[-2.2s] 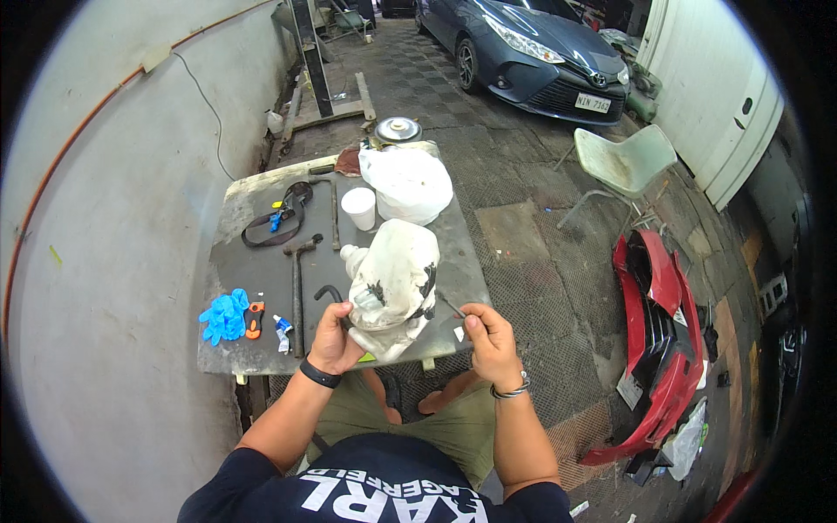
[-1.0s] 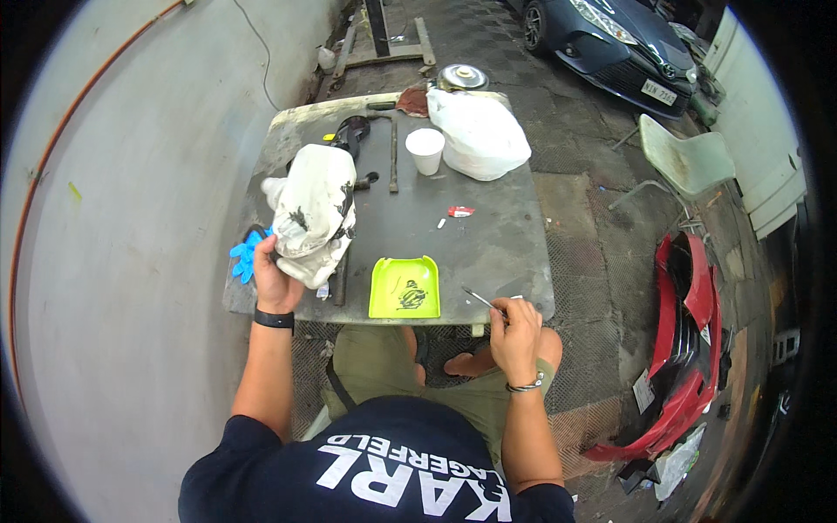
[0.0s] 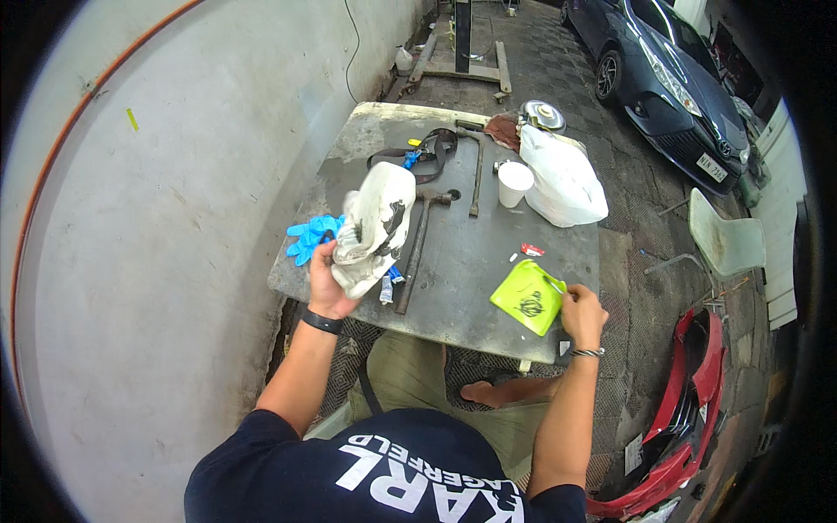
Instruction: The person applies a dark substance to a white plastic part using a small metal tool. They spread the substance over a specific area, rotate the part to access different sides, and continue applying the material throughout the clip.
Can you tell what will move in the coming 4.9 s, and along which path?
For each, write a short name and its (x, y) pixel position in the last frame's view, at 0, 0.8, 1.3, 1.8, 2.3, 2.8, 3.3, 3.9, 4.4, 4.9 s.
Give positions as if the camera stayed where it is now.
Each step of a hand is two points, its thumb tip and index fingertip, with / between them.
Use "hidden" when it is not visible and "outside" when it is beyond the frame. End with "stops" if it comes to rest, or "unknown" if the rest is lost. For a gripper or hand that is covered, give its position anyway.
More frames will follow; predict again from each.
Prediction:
white plastic reservoir with black hose: (374, 229) (472, 251) (489, 262) (521, 304) (533, 329) (531, 338) (514, 346) (510, 343) (523, 341) (562, 313)
small screwdriver: (561, 289) (555, 318) (569, 322) stops
lime green plastic tray: (528, 295) (563, 295) stops
left hand: (329, 240)/(361, 226) (426, 246)/(433, 227) (434, 247)/(440, 234) (478, 289)/(474, 270) (484, 297)/(489, 280) (486, 286)/(489, 272) (478, 281)/(478, 265) (477, 282)/(477, 266) (490, 285)/(488, 262) (540, 373)/(547, 320)
right hand: (568, 295)/(568, 291) (563, 327)/(578, 313) (573, 337)/(577, 331) (572, 337)/(580, 314) (551, 346)/(562, 317) (546, 353)/(568, 327) (557, 352)/(574, 316) (552, 347)/(569, 319) (537, 371)/(557, 335) (550, 367)/(594, 358)

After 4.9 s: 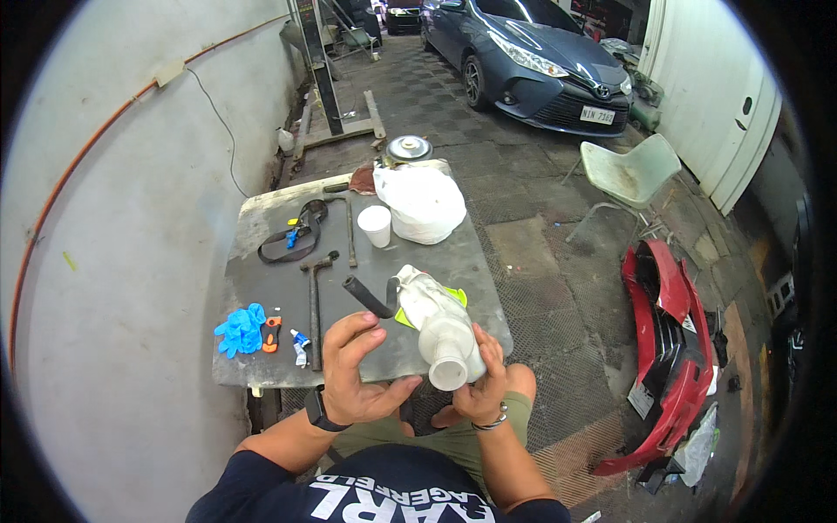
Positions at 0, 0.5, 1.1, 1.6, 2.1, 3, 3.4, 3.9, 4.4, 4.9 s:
white plastic reservoir with black hose: (435, 318) (438, 322) (440, 326) (418, 335) (398, 307) (371, 375) (389, 372) (378, 352) (394, 345) (448, 310)
left hand: (416, 376)/(378, 330) (413, 375)/(377, 331) (382, 364)/(358, 331) (425, 340)/(417, 312) (445, 362)/(454, 336) (333, 307)/(340, 302) (321, 276)/(334, 304) (324, 273)/(331, 294) (335, 281)/(369, 295) (352, 287)/(394, 292)
right hand: (453, 368)/(480, 344) (451, 368)/(477, 347) (452, 366)/(477, 345) (427, 373)/(446, 347) (415, 320)/(440, 315) (500, 318)/(491, 333) (500, 336)/(494, 336) (455, 382)/(475, 339) (433, 372)/(449, 325) (487, 326)/(500, 297)

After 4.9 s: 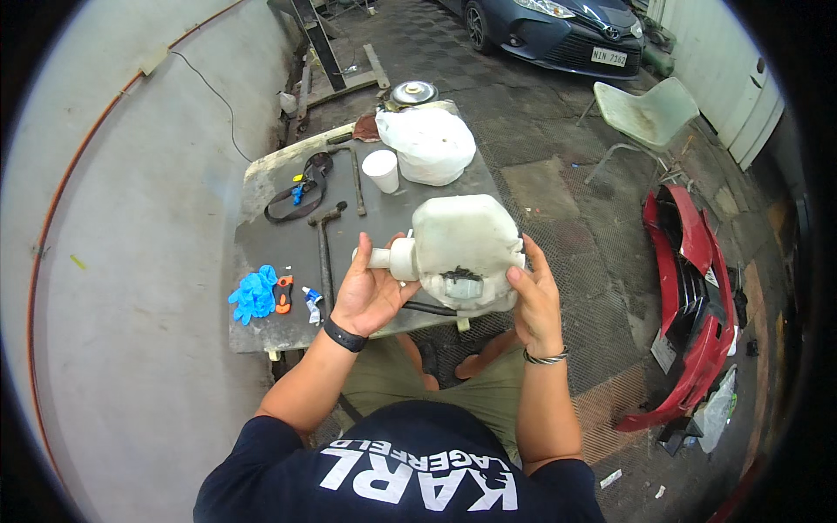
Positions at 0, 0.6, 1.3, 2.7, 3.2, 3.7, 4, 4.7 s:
white plastic reservoir with black hose: (463, 252) (448, 241) (415, 279) (433, 281) (428, 254) (430, 258) (420, 245) (408, 243)
left hand: (358, 235)/(404, 236) (363, 239)/(409, 236) (375, 250)/(412, 251) (372, 243)/(369, 231) (405, 273)/(384, 264) (400, 266)/(378, 257) (433, 274)/(421, 270) (437, 285)/(433, 282)
right hand: (506, 268)/(519, 236) (486, 285)/(520, 232) (454, 334)/(510, 259) (490, 299)/(487, 288) (484, 303)/(491, 288) (485, 298)/(492, 282) (488, 302)/(506, 271) (487, 338)/(492, 308)

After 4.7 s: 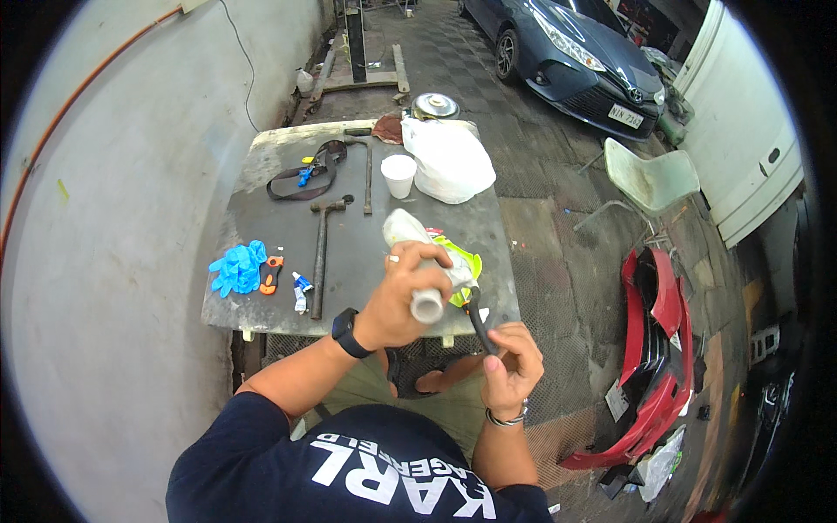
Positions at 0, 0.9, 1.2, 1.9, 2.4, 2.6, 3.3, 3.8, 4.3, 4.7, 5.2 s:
white plastic reservoir with black hose: (426, 255) (460, 262) (489, 258) (494, 261) (497, 270) (492, 279) (482, 279) (476, 281) (474, 282) (498, 295) (510, 321)
left hand: (443, 300)/(443, 297) (428, 364)/(444, 351) (433, 358)/(460, 338) (449, 381)/(469, 351) (445, 369)/(454, 313) (458, 363)/(461, 290) (425, 311)/(416, 250) (418, 299)/(412, 249) (422, 302)/(415, 250) (433, 314)/(435, 267) (448, 313)/(466, 282)
right hand: (487, 358)/(493, 332) (469, 312)/(444, 301) (499, 305)/(463, 292) (503, 311)/(458, 302) (504, 323)/(469, 302) (497, 326)/(471, 296) (475, 332)/(482, 301) (472, 335)/(476, 304) (473, 336)/(473, 308) (483, 336)/(500, 303) (536, 299)/(506, 279)

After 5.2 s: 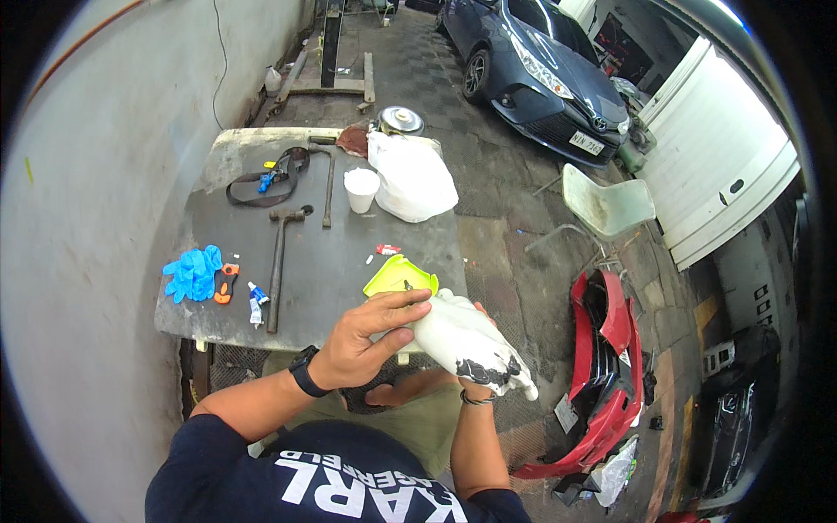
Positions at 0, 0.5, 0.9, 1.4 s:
white plastic reservoir with black hose: (468, 343) (468, 349) (465, 349) (462, 361)
left hand: (409, 336)/(429, 306) (410, 351)/(430, 319) (429, 357)/(431, 308) (414, 368)/(428, 316)
right hand: (491, 321)/(462, 301) (477, 311)/(445, 300) (484, 319)/(459, 305) (497, 339)/(492, 319)

